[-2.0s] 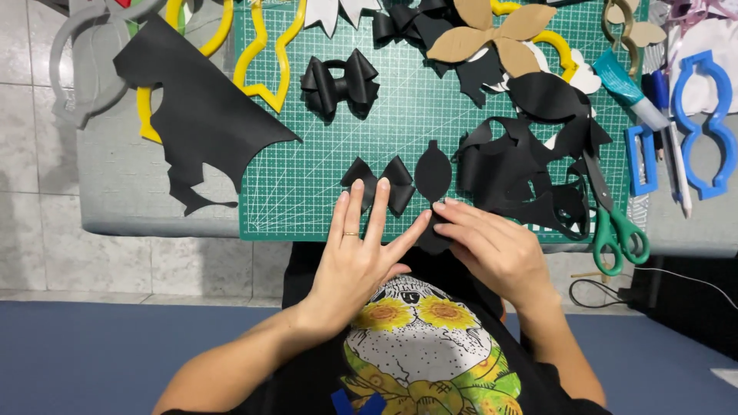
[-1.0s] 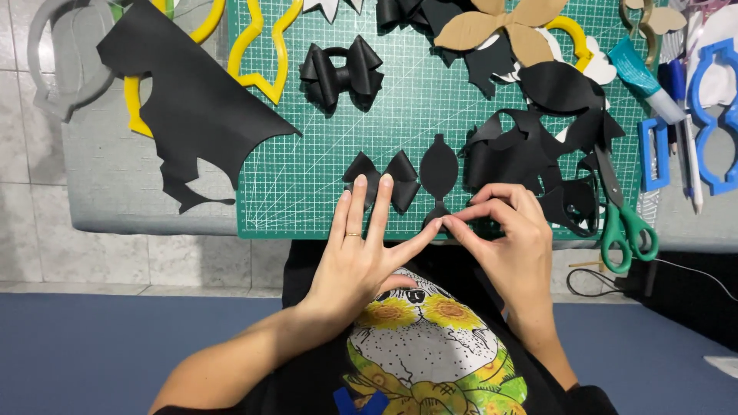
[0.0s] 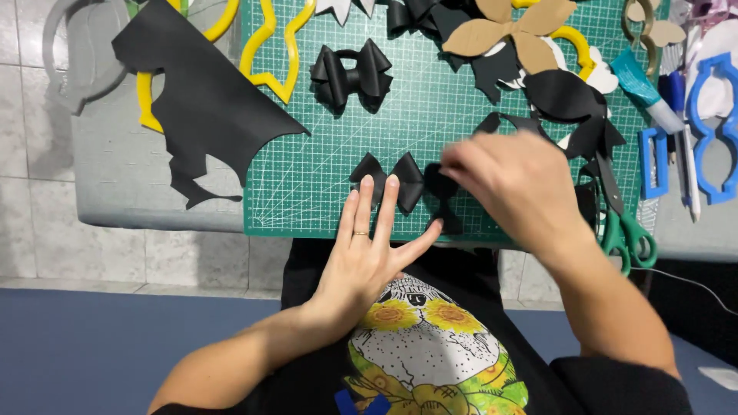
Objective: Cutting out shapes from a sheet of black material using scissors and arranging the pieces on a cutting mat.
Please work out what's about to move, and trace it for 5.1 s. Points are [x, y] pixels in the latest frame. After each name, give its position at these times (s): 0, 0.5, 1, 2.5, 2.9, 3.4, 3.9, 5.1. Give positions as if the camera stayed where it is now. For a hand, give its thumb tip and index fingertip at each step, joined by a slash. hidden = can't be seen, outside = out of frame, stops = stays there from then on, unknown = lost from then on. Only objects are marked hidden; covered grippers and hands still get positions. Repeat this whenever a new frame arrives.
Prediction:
black double-oval bow loop cutout: [443, 201] [444, 198] [442, 199] [388, 192] [388, 188] stops
left hand: [393, 235]/[441, 219] [387, 230]/[441, 218] [391, 235]/[441, 220] [417, 251]/[395, 196] [411, 243]/[396, 192] [382, 215]/[376, 181] [373, 196]/[378, 182] [374, 226]/[382, 188]
right hand: [445, 167]/[451, 161] [453, 199]/[447, 199] [442, 217]/[441, 204] [391, 195]/[394, 189] [392, 190]/[399, 186] [392, 190]/[413, 160] [390, 187]/[410, 161] [405, 179]/[406, 148]

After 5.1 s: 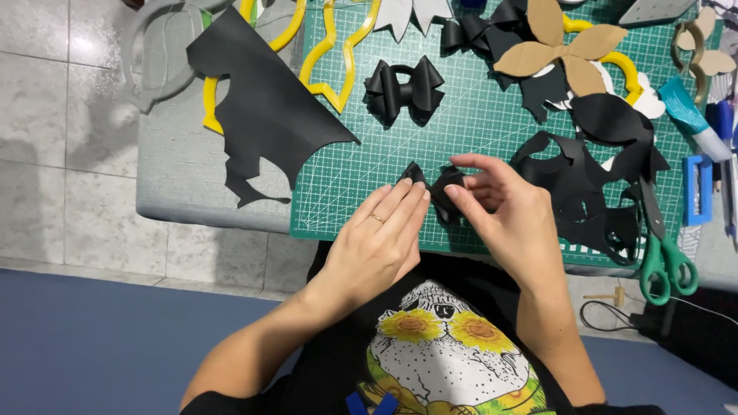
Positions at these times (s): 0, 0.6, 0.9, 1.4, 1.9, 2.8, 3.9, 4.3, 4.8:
left hand: [417, 232]/[429, 196] [422, 234]/[439, 195] [419, 236]/[439, 195] [413, 230]/[444, 189] [413, 232]/[445, 191] [418, 238]/[440, 196] [430, 244]/[444, 193] [431, 242]/[442, 193] [437, 224]/[440, 199]
right hand: [452, 189]/[454, 159] [451, 189]/[466, 175] [463, 197]/[462, 188] [464, 231]/[459, 206] [464, 231]/[457, 206] [459, 224]/[454, 198] [488, 256]/[487, 236] [489, 256]/[485, 240] [506, 266]/[500, 256]

